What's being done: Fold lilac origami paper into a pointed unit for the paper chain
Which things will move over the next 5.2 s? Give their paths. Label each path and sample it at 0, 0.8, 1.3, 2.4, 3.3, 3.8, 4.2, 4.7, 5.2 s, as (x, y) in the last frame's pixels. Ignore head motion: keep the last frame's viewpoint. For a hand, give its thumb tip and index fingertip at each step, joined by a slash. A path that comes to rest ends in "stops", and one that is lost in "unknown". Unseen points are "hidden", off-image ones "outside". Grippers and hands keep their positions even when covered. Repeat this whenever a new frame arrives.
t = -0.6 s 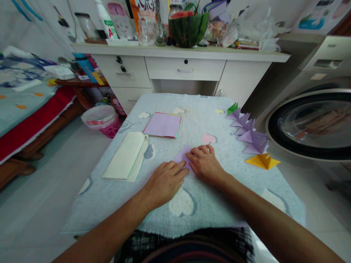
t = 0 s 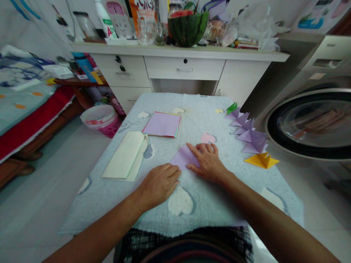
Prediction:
lilac origami sheet: (184, 159) (188, 159) (188, 160) (191, 157) (193, 157) (187, 151) stops
left hand: (179, 181)/(181, 176) (163, 180)/(167, 177) (159, 179)/(164, 178) (185, 167)/(183, 151) (181, 156)/(184, 150) (180, 153)/(179, 143) (179, 154)/(180, 141) (177, 160)/(184, 147) (185, 159)/(186, 158)
right hand: (188, 165)/(188, 145) (209, 166)/(205, 140) (219, 163)/(207, 140) (200, 159)/(199, 151) (209, 151)/(207, 155) (201, 164)/(193, 152) (200, 170)/(188, 153) (201, 161)/(190, 158) (199, 156)/(199, 162)

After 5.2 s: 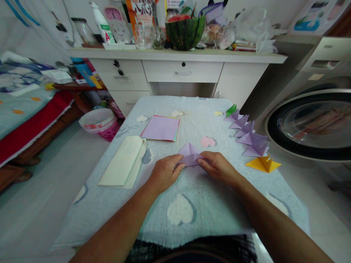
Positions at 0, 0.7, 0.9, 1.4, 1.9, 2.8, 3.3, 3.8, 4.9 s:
lilac origami sheet: (189, 155) (189, 156) (189, 157) (194, 158) (197, 162) (200, 166) (201, 167) (202, 171) (196, 165)
left hand: (184, 164)/(186, 163) (182, 157)/(180, 152) (184, 158)/(181, 154) (187, 162)/(187, 157) (189, 160)/(183, 169) (191, 163)/(180, 172) (192, 164)/(185, 170) (192, 165)/(187, 174) (188, 161)/(183, 169)
right hand: (198, 161)/(199, 166) (197, 155)/(199, 151) (197, 156)/(198, 150) (198, 158)/(200, 154) (198, 156)/(203, 163) (199, 158)/(202, 161) (200, 156)/(203, 161) (201, 154)/(203, 159) (199, 160)/(204, 164)

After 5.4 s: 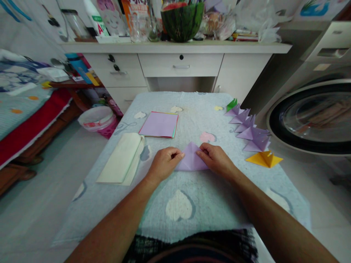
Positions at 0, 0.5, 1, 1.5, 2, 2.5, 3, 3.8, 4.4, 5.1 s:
lilac origami sheet: (191, 159) (190, 158) (190, 158) (187, 159) (186, 156) (184, 160) (184, 160) (188, 160) stops
left hand: (184, 154)/(181, 161) (183, 156)/(181, 160) (183, 157)/(180, 158) (182, 158)/(178, 153) (182, 172)/(185, 169) (174, 188)/(173, 177) (161, 182)/(162, 176) (177, 186)/(179, 175) (176, 185)/(179, 175) (174, 187)/(178, 178)
right hand: (197, 152)/(201, 157) (195, 152)/(198, 150) (195, 153)/(195, 154) (191, 160)/(190, 156) (187, 163)/(191, 156) (189, 162)/(191, 156) (181, 167)/(191, 157) (196, 165)/(198, 150) (219, 162)/(220, 144) (201, 158)/(204, 152)

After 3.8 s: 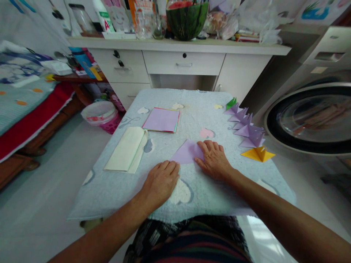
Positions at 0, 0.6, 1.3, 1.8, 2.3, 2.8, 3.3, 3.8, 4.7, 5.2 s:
lilac origami sheet: (188, 153) (190, 153) (189, 153) (192, 151) (196, 147) (194, 142) (192, 139) (192, 143) (192, 139) (199, 140)
left hand: (177, 175)/(179, 167) (176, 175)/(179, 166) (175, 176)/(178, 169) (186, 161)/(183, 136) (182, 154)/(183, 155) (182, 151)/(180, 153) (179, 149)/(181, 141) (174, 151)/(181, 144) (191, 162)/(192, 160) (185, 155)/(191, 154)
right hand: (195, 158)/(198, 144) (217, 156)/(218, 140) (200, 152)/(203, 146) (204, 147)/(205, 148) (207, 146)/(207, 138) (205, 147)/(201, 143) (208, 150)/(204, 148) (205, 155)/(198, 152) (198, 159)/(192, 156) (213, 159)/(200, 144)

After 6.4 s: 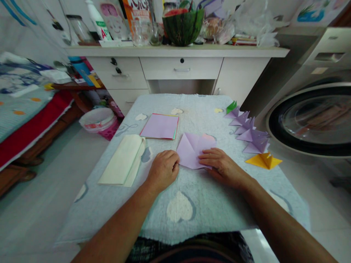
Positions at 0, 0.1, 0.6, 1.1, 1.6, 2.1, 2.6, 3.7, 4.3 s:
right hand: (207, 168)/(198, 165) (206, 168)/(198, 165) (204, 159)/(205, 163) (203, 156)/(208, 160) (204, 154)/(208, 158) (205, 154)/(208, 157) (205, 154)/(208, 155) (202, 154)/(200, 156) (197, 158)/(200, 155)

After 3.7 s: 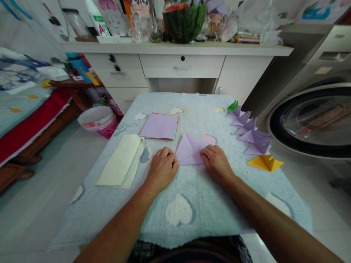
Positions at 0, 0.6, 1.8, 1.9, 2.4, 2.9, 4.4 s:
right hand: (202, 155)/(200, 157) (197, 159)/(200, 156) (192, 160)/(200, 154) (191, 160)/(200, 154) (193, 160)/(201, 155) (196, 159)/(202, 155) (196, 159)/(199, 155)

